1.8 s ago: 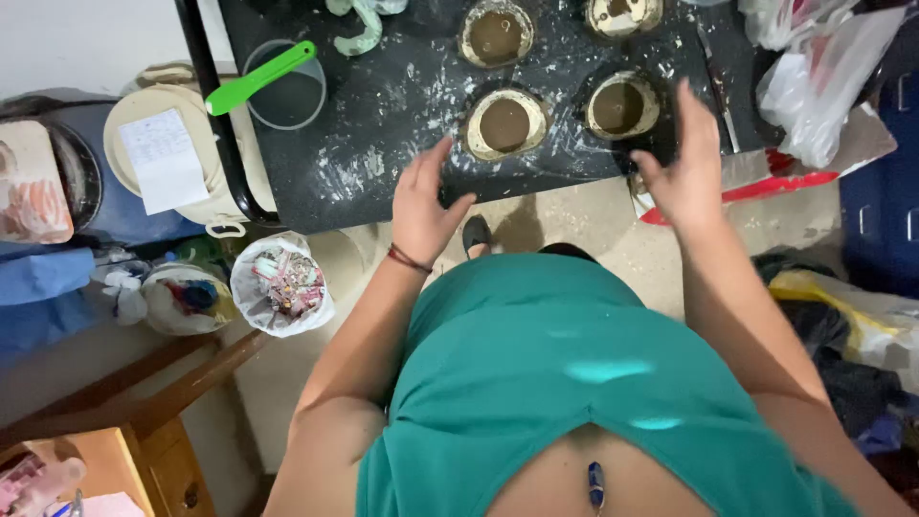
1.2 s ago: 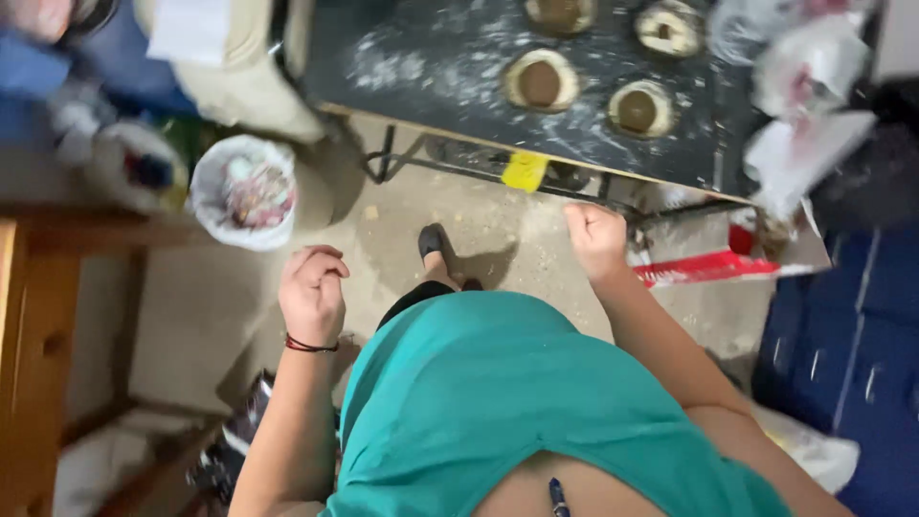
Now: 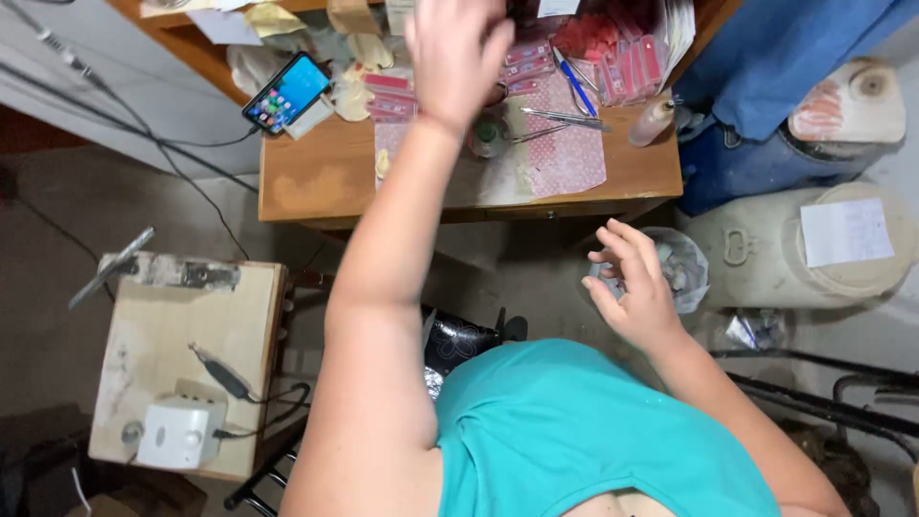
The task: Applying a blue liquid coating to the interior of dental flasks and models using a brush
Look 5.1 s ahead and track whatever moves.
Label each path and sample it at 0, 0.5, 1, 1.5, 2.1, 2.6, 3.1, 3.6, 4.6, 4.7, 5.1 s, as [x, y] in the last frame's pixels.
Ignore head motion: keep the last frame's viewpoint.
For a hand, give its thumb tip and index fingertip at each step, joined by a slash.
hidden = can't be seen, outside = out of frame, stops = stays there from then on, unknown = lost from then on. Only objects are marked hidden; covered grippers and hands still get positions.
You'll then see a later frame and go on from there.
small white cap of blue liquid: hidden hidden hidden [524, 212] [489, 254] [494, 268] [504, 271] [517, 267] [547, 247] [545, 243] [623, 234]
blue-handled paintbrush: hidden hidden hidden hidden hidden hidden hidden [576, 246] [619, 251] [619, 222] [658, 222]
wooden tool drawer: [553, 214] [553, 214] [521, 213] [566, 224] [558, 246] [557, 244] [557, 244] [557, 244] [555, 240] [549, 226] [560, 215]
grey metal rod: hidden hidden hidden [541, 202] [541, 202] [517, 216] [528, 224] [528, 224] [528, 224] hidden hidden
right hand: [590, 278]/[603, 234] [602, 237]/[607, 202] [559, 241]/[547, 212] [566, 274]/[548, 249] [576, 258]/[582, 263] [550, 229]/[567, 238] [562, 264]/[573, 260] [589, 253]/[603, 252] [598, 274]/[617, 241] [596, 244]/[615, 221] [649, 212]/[658, 206]

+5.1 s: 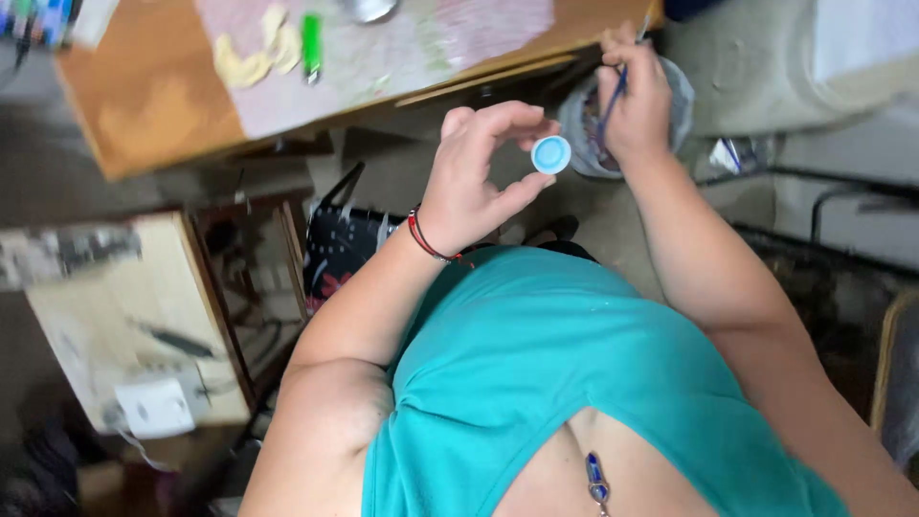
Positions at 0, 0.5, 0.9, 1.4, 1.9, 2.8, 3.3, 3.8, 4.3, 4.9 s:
small white cap of blue liquid: [551, 154] outside outside outside outside outside outside outside stops
blue-handled paintbrush: [616, 89] outside outside outside outside outside outside outside outside outside
left hand: [555, 174]/[538, 122] outside outside outside outside outside outside outside outside outside
right hand: [603, 74]/[616, 64] outside outside outside outside outside outside outside outside outside

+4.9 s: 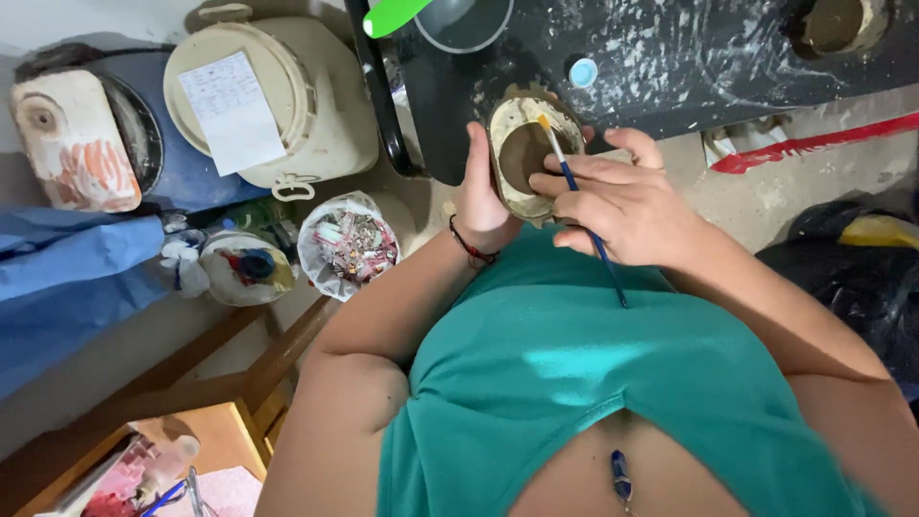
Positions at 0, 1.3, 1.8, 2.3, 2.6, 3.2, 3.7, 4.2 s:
blue-handled paintbrush: [582, 210] [639, 97] [635, 97] [629, 142] [641, 146] [656, 192] [690, 93] [657, 89]
brass dental flask with plaster and brown model: [533, 155] [524, 144] [528, 137] [553, 146] [552, 152] [556, 148] [534, 131] [533, 130]
left hand: [471, 125]/[556, 111] [474, 121]/[540, 106] [480, 115]/[533, 98] [543, 140]/[542, 101] [524, 137]/[546, 112] [532, 135]/[547, 104] [531, 146]/[492, 97] [527, 143]/[488, 95]
right hand: [555, 242]/[564, 208] [611, 89]/[602, 83] [611, 89]/[601, 82] [583, 146]/[569, 146] [596, 149]/[582, 157] [612, 179]/[605, 187] [659, 72]/[642, 73] [627, 76]/[617, 78]

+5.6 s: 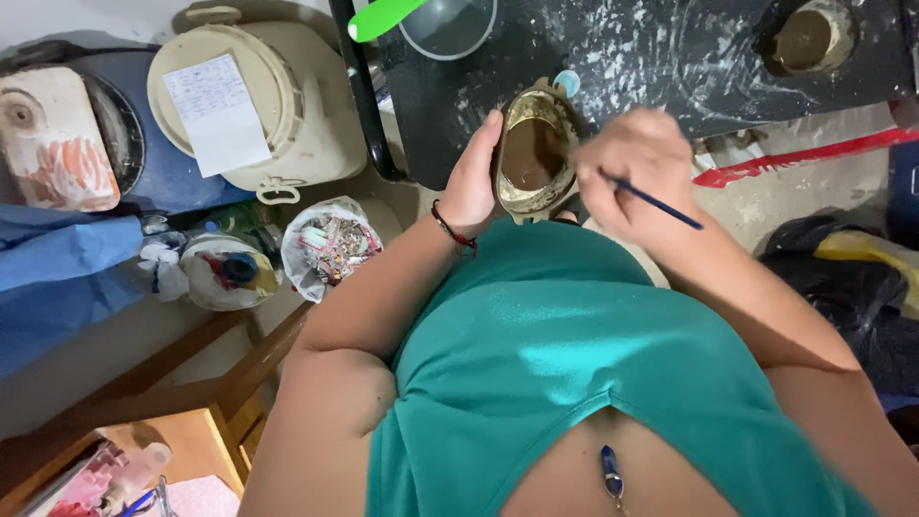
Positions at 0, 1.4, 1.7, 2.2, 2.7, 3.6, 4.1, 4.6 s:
blue-handled paintbrush: [632, 188] [625, 103] [598, 188] [591, 176] [613, 178] [626, 122] [623, 180] [613, 113]
brass dental flask with plaster and brown model: [536, 152] [516, 133] [526, 136] [528, 144] [533, 148] [538, 146] [530, 147] [506, 119]
left hand: [505, 134]/[522, 103] [518, 153]/[487, 105] [521, 159]/[489, 102] [519, 150]/[510, 105] [522, 156]/[512, 109] [518, 156]/[507, 113] [493, 123]/[540, 115] [487, 145]/[471, 80]
right hand: [580, 163]/[572, 168] [600, 91]/[594, 91] [543, 184]/[535, 181] [546, 183]/[537, 187] [565, 192]/[557, 199] [581, 148]/[576, 163] [580, 165]/[562, 153] [592, 105]/[585, 99]

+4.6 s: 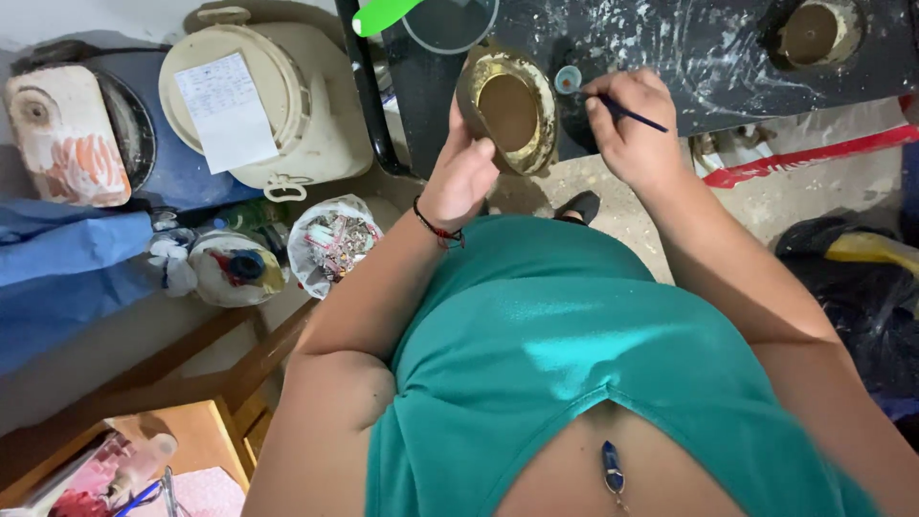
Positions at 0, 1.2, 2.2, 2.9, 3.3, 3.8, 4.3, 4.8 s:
blue-handled paintbrush: [616, 106] [639, 132] [624, 102] [671, 88] [637, 91] [638, 93] [613, 108] [632, 117]
brass dental flask with plaster and brown model: [508, 111] [516, 113] [549, 112] [499, 139] [510, 122] [518, 122] [527, 126] [523, 118]
left hand: [489, 137]/[474, 72] [537, 169]/[493, 67] [532, 186]/[496, 66] [447, 126]/[525, 107] [469, 156]/[498, 91] [481, 156]/[502, 87] [492, 154]/[514, 84] [506, 160]/[503, 71]
right hand: [595, 98]/[588, 93] [601, 122]/[599, 143] [563, 163]/[609, 99] [635, 75]/[622, 10] [605, 80]/[601, 80] [604, 78]/[600, 77] [576, 94]/[576, 108] [585, 109]/[584, 121]

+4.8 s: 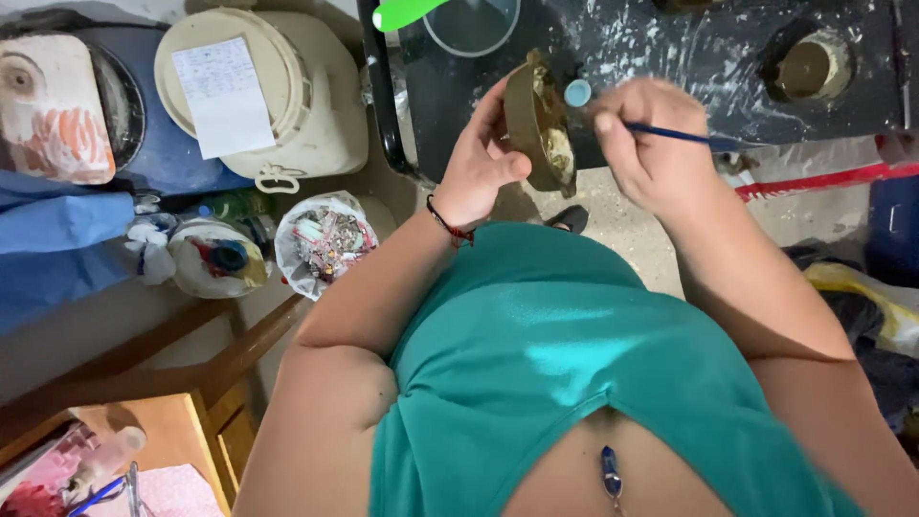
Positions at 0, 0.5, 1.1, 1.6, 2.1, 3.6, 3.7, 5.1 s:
blue-handled paintbrush: [650, 131] [642, 157] [688, 137] [637, 118] [642, 128] [628, 125] [657, 130] [657, 151]
brass dental flask with plaster and brown model: [540, 125] [544, 122] [537, 112] [566, 122] [561, 150] [529, 126] [528, 130] [540, 122]
left hand: [522, 164]/[522, 78] [538, 176]/[526, 70] [536, 166]/[504, 61] [536, 180]/[531, 76] [459, 127]/[554, 97] [479, 98]/[526, 80] [482, 98]/[531, 80] [541, 136]/[526, 44]
right hand: [608, 119]/[602, 132] [609, 139]/[614, 173] [635, 144]/[623, 111] [555, 185]/[619, 126] [567, 213]/[620, 146] [598, 113]/[584, 114] [604, 108]/[592, 119] [617, 126]/[614, 157]

